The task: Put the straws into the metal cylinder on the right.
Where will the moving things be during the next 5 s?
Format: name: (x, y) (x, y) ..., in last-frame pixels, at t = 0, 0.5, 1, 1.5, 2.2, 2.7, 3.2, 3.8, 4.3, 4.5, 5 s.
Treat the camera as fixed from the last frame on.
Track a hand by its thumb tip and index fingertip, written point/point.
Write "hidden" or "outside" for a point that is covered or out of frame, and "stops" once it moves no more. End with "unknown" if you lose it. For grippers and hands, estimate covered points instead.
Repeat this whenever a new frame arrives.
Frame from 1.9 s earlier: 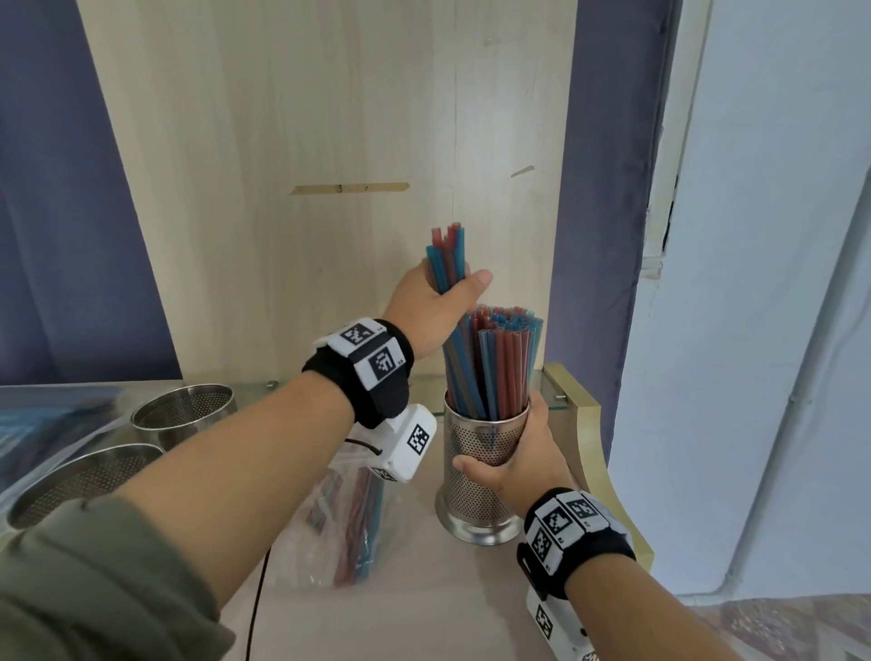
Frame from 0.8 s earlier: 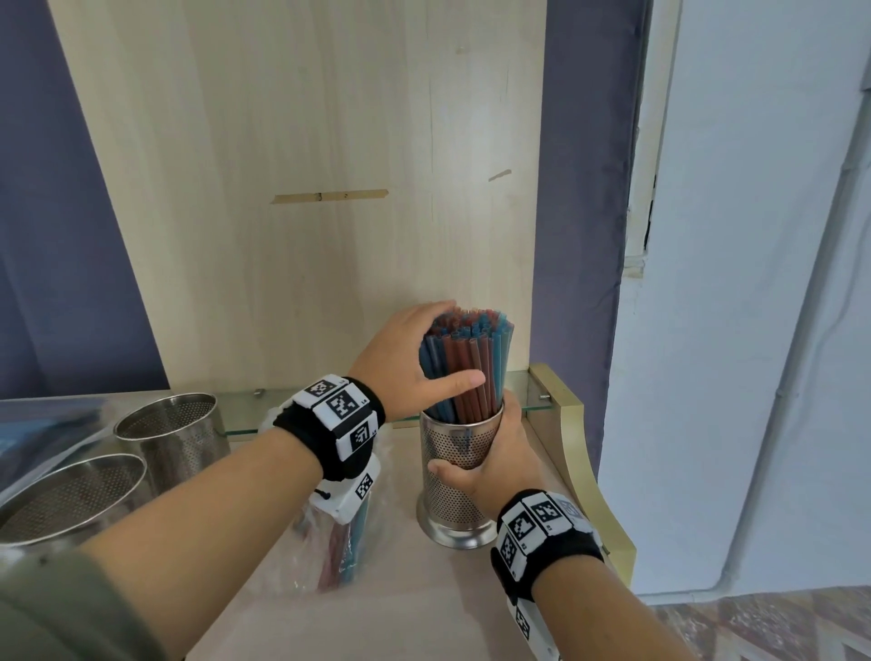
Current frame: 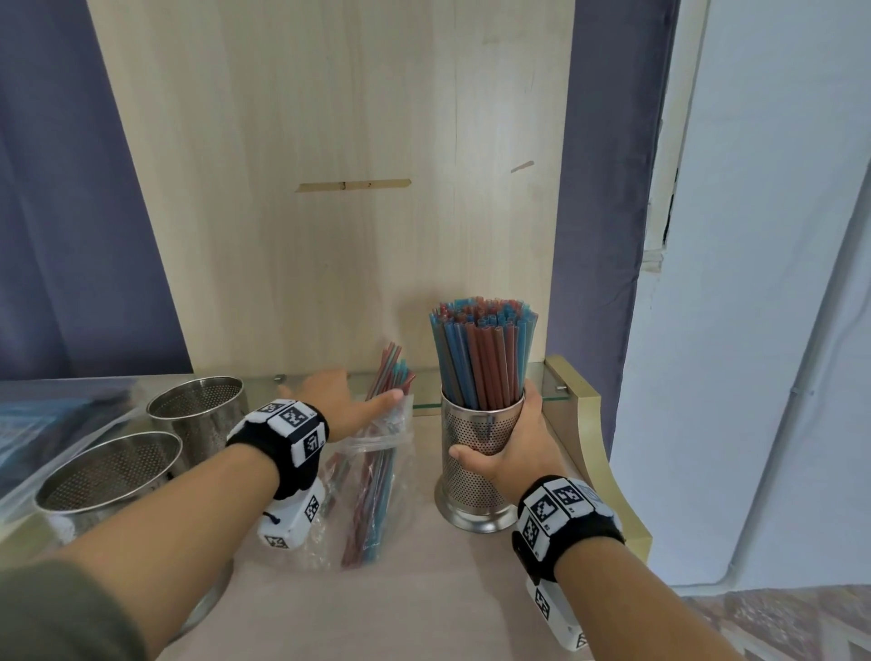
bunch of red and blue straws: (380, 457) (389, 437) (391, 433) (360, 361) (330, 353) (252, 220) (380, 250) (466, 280) (428, 301) (398, 296) (364, 292)
crumpled clear plastic bag: (357, 484) (357, 484) (357, 484) (362, 441) (360, 440) (358, 470) stops
left hand: (404, 392)/(347, 376) (419, 386)/(387, 396) (412, 394)/(395, 395) (382, 338)/(378, 330) (370, 333)/(365, 362) (287, 159)/(266, 189) (411, 223)/(389, 237) (415, 239)/(396, 251) (389, 266)/(373, 274) (376, 256)/(372, 267) (372, 269)/(362, 272)

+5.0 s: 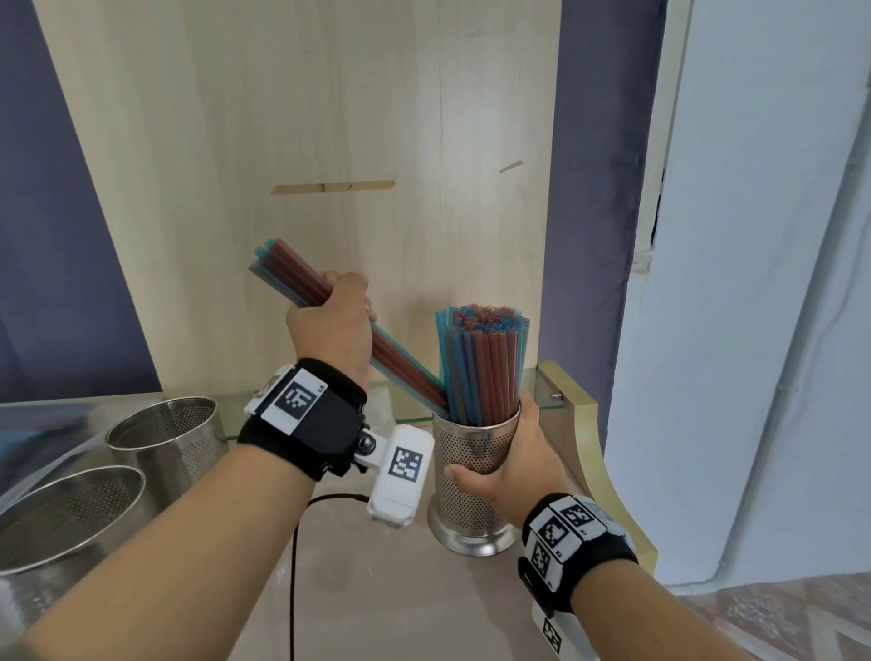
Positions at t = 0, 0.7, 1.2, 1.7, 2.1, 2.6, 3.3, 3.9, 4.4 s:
bunch of red and blue straws: (361, 334) (386, 320) (425, 315) (426, 311) (443, 331) (441, 347) (454, 366) (455, 366) (447, 358)
left hand: (357, 278)/(346, 281) (388, 248)/(377, 266) (447, 253)/(428, 274) (452, 255)/(435, 271) (466, 265)/(452, 293) (464, 269)/(453, 304) (485, 290)/(493, 319) (488, 299)/(476, 305) (469, 272)/(459, 278)
right hand: (448, 469)/(502, 388) (465, 383)/(502, 351) (445, 433)/(497, 353) (452, 458)/(496, 389) (450, 453)/(498, 387) (450, 457)/(498, 387) (460, 460)/(506, 387) (461, 465)/(504, 392) (461, 470)/(499, 392)

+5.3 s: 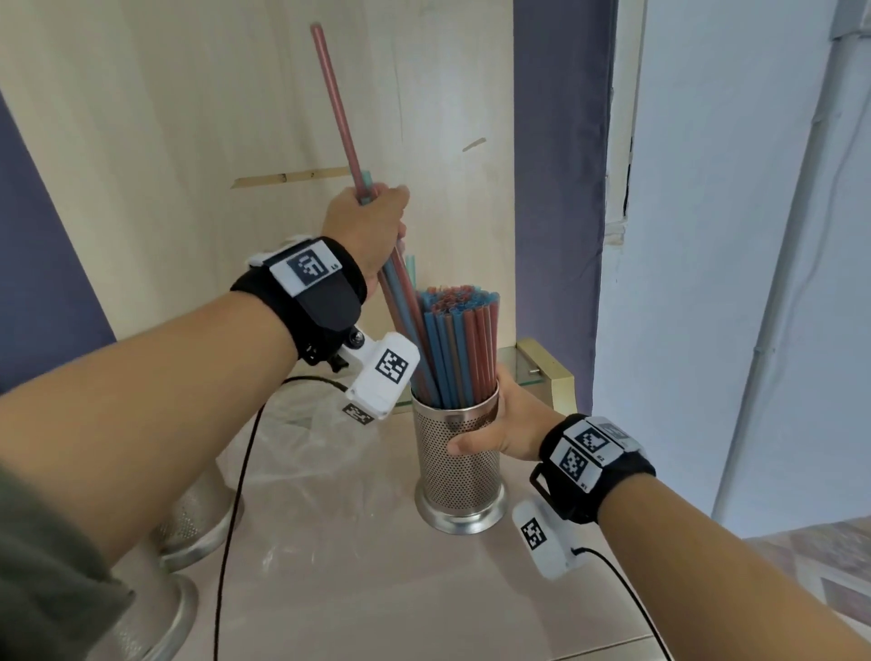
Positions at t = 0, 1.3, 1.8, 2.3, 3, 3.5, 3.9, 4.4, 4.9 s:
bunch of red and blue straws: (399, 300) (422, 368) hidden hidden hidden hidden hidden hidden hidden
single blue straw: hidden hidden (398, 324) (398, 324) (317, 239) (405, 350) hidden hidden hidden
perforated metal cylinder: (459, 461) (459, 461) (459, 461) (459, 461) (459, 461) (459, 461) (459, 461) (459, 461) (485, 465)
left hand: (404, 190)/(391, 196) (439, 269)/(426, 284) (372, 168)/(391, 205) (371, 282)/(383, 220) (299, 177)/(301, 182) (413, 318)/(402, 308) (442, 343)/(382, 244) (447, 375)/(438, 293) (323, 445)/(254, 375)
right hand: (445, 451)/(460, 362) (445, 451)/(462, 368) (445, 451)/(462, 368) (444, 452)/(460, 368) (443, 452)/(459, 369) (444, 455)/(462, 371) (441, 455)/(460, 370) (445, 453)/(462, 371) (461, 459)/(505, 379)

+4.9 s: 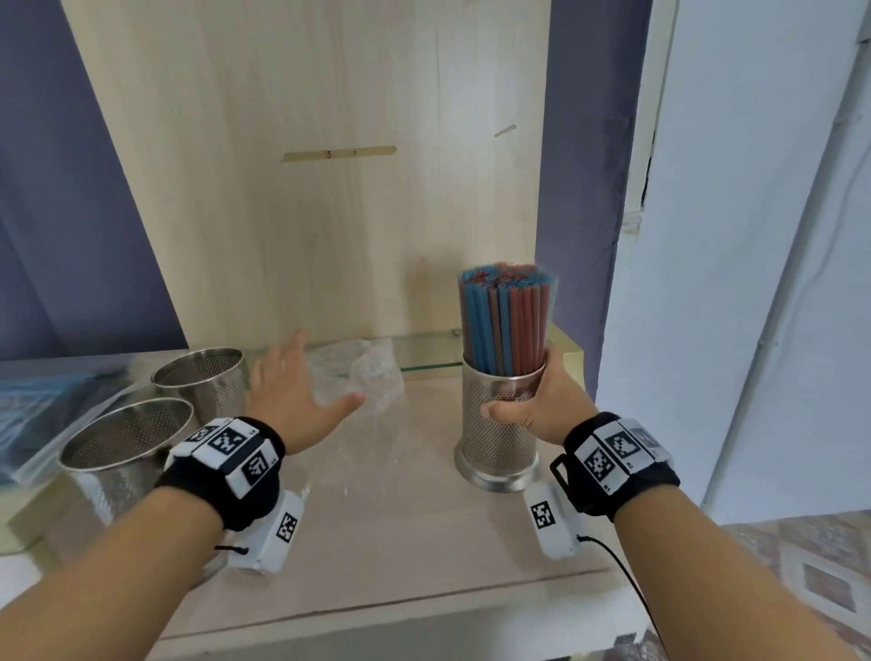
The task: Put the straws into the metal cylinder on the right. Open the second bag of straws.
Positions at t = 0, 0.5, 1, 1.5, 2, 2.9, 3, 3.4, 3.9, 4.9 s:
perforated metal cylinder: (499, 423) (538, 403) (543, 394) stops
perforated metal cylinder: (139, 484) (139, 484) (139, 484) (215, 488) (279, 463) (292, 446) (291, 447) (334, 444) (427, 424) (434, 425)
crumpled clear plastic bag: (351, 409) (351, 409) (351, 409) (386, 435) (418, 431) (418, 409) (421, 404) (376, 416) stops
large plastic bag full of straws: (48, 409) (48, 409) (48, 409) (48, 409) (48, 409) (48, 409) (48, 409) (48, 409) (48, 409) (97, 301)
left hand: (363, 391)/(299, 331) (369, 446)/(311, 357) (257, 402)/(210, 350) (241, 446)/(152, 388) (302, 437)/(235, 379) (316, 424)/(259, 365) (316, 423)/(258, 365) (345, 464)/(316, 399) (191, 400)/(153, 358) outside
right hand: (481, 412)/(522, 347) (515, 394)/(586, 332) (344, 489)/(352, 362) (409, 454)/(392, 427) (409, 478)/(414, 441) (409, 415)/(409, 380) (416, 431)/(419, 390) (296, 427)/(348, 335) (401, 398)/(464, 340) (415, 401)/(467, 341)

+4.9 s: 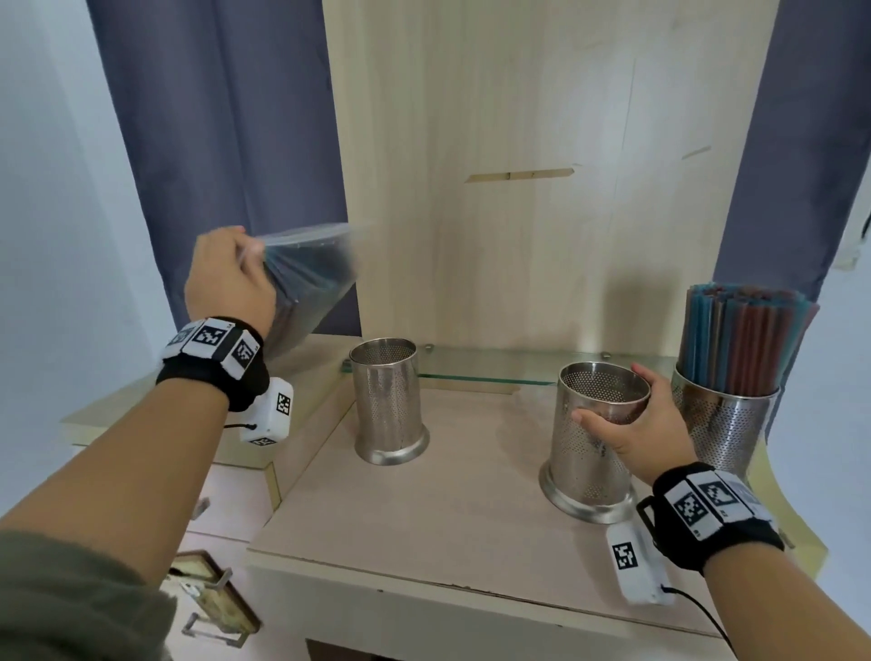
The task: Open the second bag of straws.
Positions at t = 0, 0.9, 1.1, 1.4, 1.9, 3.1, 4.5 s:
large plastic bag full of straws: (297, 289) (490, 335) (485, 395) (487, 418) (518, 430) (500, 428) (491, 429)
left hand: (250, 246)/(250, 248) (409, 199)/(407, 220) (431, 270)/(417, 282) (440, 301)/(441, 326) (515, 301)/(494, 293) (486, 322)/(489, 319) (482, 304)/(473, 336)
right hand: (575, 415)/(632, 365) (582, 417)/(642, 367) (580, 416)/(641, 367) (579, 416)/(642, 367) (538, 337)/(556, 301) (502, 305)/(488, 325) (491, 325)/(491, 334)

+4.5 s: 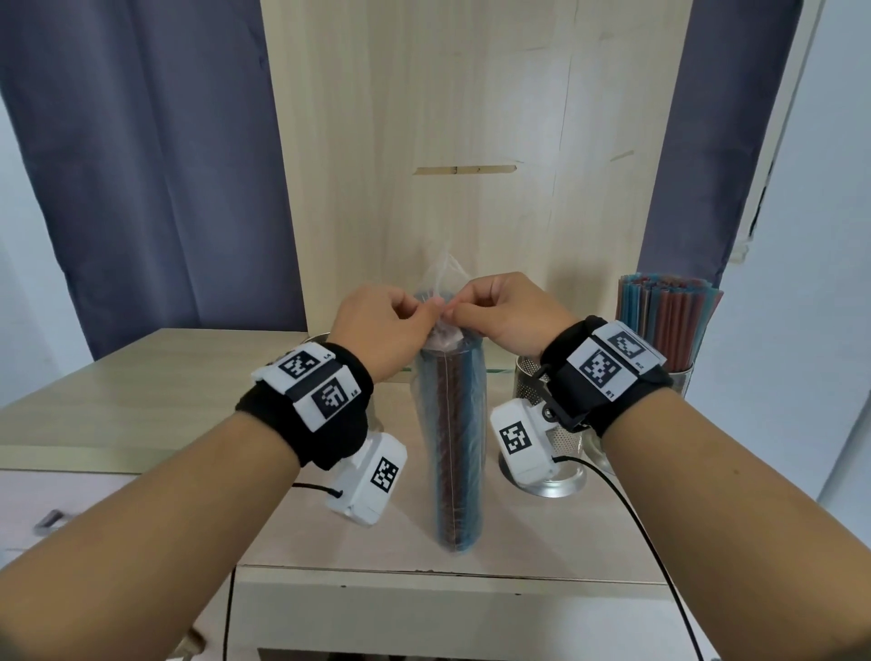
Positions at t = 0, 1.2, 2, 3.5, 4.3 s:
left hand: (440, 293)/(432, 325) (435, 302)/(442, 323) (453, 277)/(442, 292) (477, 354)/(445, 280) (426, 348)/(406, 306)
right hand: (449, 314)/(449, 323) (455, 294)/(465, 307) (469, 300)/(458, 287) (493, 336)/(509, 284) (498, 338)/(507, 295)

